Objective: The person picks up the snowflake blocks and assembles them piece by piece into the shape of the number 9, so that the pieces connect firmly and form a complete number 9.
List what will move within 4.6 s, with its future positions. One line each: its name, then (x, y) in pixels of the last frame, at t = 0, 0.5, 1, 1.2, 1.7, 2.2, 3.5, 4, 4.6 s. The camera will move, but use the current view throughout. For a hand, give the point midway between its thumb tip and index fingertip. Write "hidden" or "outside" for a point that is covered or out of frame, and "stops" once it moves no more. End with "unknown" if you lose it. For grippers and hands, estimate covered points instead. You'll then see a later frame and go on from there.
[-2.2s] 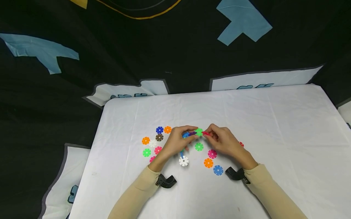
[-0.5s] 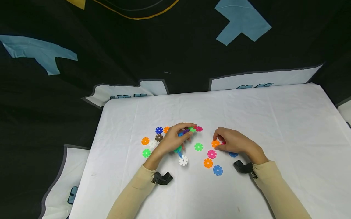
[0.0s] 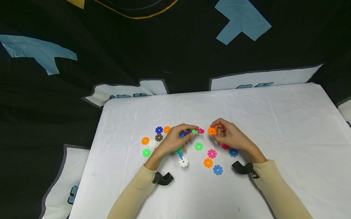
multicolored snowflake block chain: (182, 136) (182, 136) (182, 135) (183, 135) (177, 133) (172, 150) (181, 149) stops
crimson snowflake block: (201, 131) (201, 131) (199, 132) (200, 133) (192, 129) (190, 131) (191, 133) stops
orange snowflake block: (212, 131) (209, 131) (206, 133) (206, 133) (198, 131) (196, 131) stops
light green snowflake block: (199, 146) (199, 146) (199, 146) (199, 146) (199, 146) (201, 147) (205, 133) (204, 133) (203, 136)
left hand: (192, 131) (193, 132) (192, 132) (193, 132) (187, 129) (185, 132) (191, 132) stops
right hand: (208, 133) (203, 131) (200, 133) (199, 134) (199, 137) (197, 147) (201, 135) stops

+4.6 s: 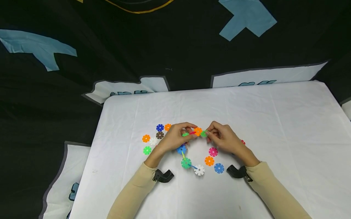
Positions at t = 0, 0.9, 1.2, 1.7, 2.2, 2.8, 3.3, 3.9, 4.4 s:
orange snowflake block: (198, 131) (198, 133) (199, 132) (191, 127) (190, 127) (191, 128) (194, 129) stops
light green snowflake block: (204, 134) (204, 133) (205, 131) (198, 128) (197, 128) (199, 130) stops
pink snowflake block: (213, 151) (213, 151) (213, 151) (213, 151) (212, 148) (211, 129) (208, 129) stops
right hand: (202, 133) (202, 135) (202, 136) (208, 144) (207, 147) (204, 130) (200, 130) stops

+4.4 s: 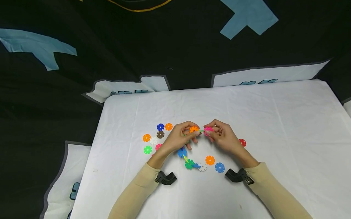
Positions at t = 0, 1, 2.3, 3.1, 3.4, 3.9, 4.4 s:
multicolored snowflake block chain: (182, 153) (183, 154) (184, 158) (190, 164) (194, 164) (190, 165) (190, 168)
orange snowflake block: (194, 129) (191, 128) (192, 134) (189, 136) (188, 135) (189, 139) (188, 140)
light green snowflake block: (201, 131) (197, 129) (199, 134) (195, 135) (194, 134) stops
pink snowflake block: (208, 130) (204, 128) (206, 133) (202, 133) (199, 131) stops
magenta snowflake block: hidden (228, 143) (212, 133) (209, 130) (207, 130) (207, 133) (206, 134)
right hand: (200, 130) (223, 143) (208, 133) (206, 131) (205, 132) (201, 136) (201, 136)

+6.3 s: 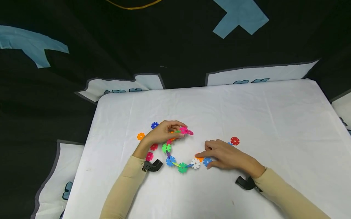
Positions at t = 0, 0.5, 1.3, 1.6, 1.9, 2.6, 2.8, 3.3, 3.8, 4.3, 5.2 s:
multicolored snowflake block chain: (171, 161) (172, 161) (174, 161) (181, 157) (183, 158) (183, 160) (184, 159) (182, 158) (180, 156) (181, 157) (182, 159)
crimson snowflake block: (169, 142) (169, 143) (172, 143) (176, 140) (177, 141) (178, 143) (178, 143) (176, 141) (174, 140) (174, 141) (175, 143)
orange snowflake block: (172, 136) (172, 136) (174, 134) (176, 130) hidden hidden hidden (178, 138) (176, 136) (176, 137) (177, 139)
pink snowflake block: (184, 130) (184, 131) (184, 130) (185, 125) (186, 126) (186, 125) (186, 125) (185, 124) (183, 122) (184, 125) (184, 125)
magenta snowflake block: (190, 133) (190, 133) (191, 132) (192, 125) stops
blue snowflake block: (207, 161) (214, 136) (218, 130) (206, 128) (201, 126) (200, 127) (200, 127) (199, 126) (200, 126) (199, 128) (197, 128)
orange snowflake block: (200, 158) (207, 133) (209, 128) stops
left hand: (181, 133) (181, 133) (184, 132) (187, 127) (188, 127) (188, 127) (188, 126) (187, 125) (185, 124) (185, 127) (187, 128)
right hand: (197, 162) (205, 137) (211, 131) (202, 127) (197, 124) (196, 126) (196, 126) (195, 125) (196, 125) (196, 125) (203, 123)

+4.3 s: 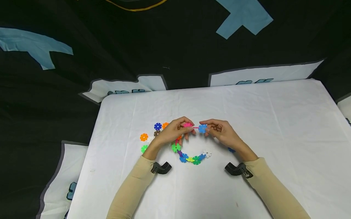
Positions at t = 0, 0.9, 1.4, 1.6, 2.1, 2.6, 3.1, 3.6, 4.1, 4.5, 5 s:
multicolored snowflake block chain: (184, 158) (185, 160) (185, 160) (184, 159) (185, 160) (185, 160) (188, 162) stops
crimson snowflake block: (177, 142) (178, 144) (178, 144) (178, 144) (177, 145) (176, 147) stops
orange snowflake block: (212, 129) (212, 129) (214, 130) (215, 130) (208, 132) (204, 132) (204, 130) (204, 130) (203, 130) stops
right hand: (199, 126) (206, 123) (210, 130) (210, 130) (205, 131) (202, 131) (201, 131) (201, 133) (199, 132) (224, 136) (234, 142)

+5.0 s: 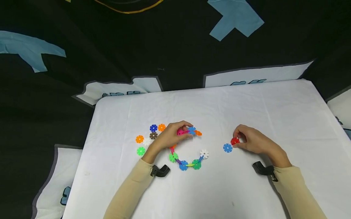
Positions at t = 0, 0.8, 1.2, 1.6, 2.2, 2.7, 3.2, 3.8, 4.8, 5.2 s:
multicolored snowflake block chain: (184, 165) (185, 166) (187, 166) (188, 166) (187, 167) (189, 168) (193, 168) stops
crimson snowflake block: (172, 150) (174, 152) (174, 153) (175, 153) (174, 154) (175, 156) (178, 157) stops
red snowflake block: (235, 141) (208, 129) (205, 130) (206, 129) (203, 133) (203, 134) (203, 134) (201, 132) stops
blue snowflake block: (228, 148) (228, 148) (228, 148) (228, 148) (228, 148) (228, 148) (228, 148) (228, 148) (221, 140) (216, 136)
right hand: (229, 142) (202, 129) (199, 130) (199, 130) (198, 133) (196, 134) (201, 133) (224, 149) (217, 143) (213, 137)

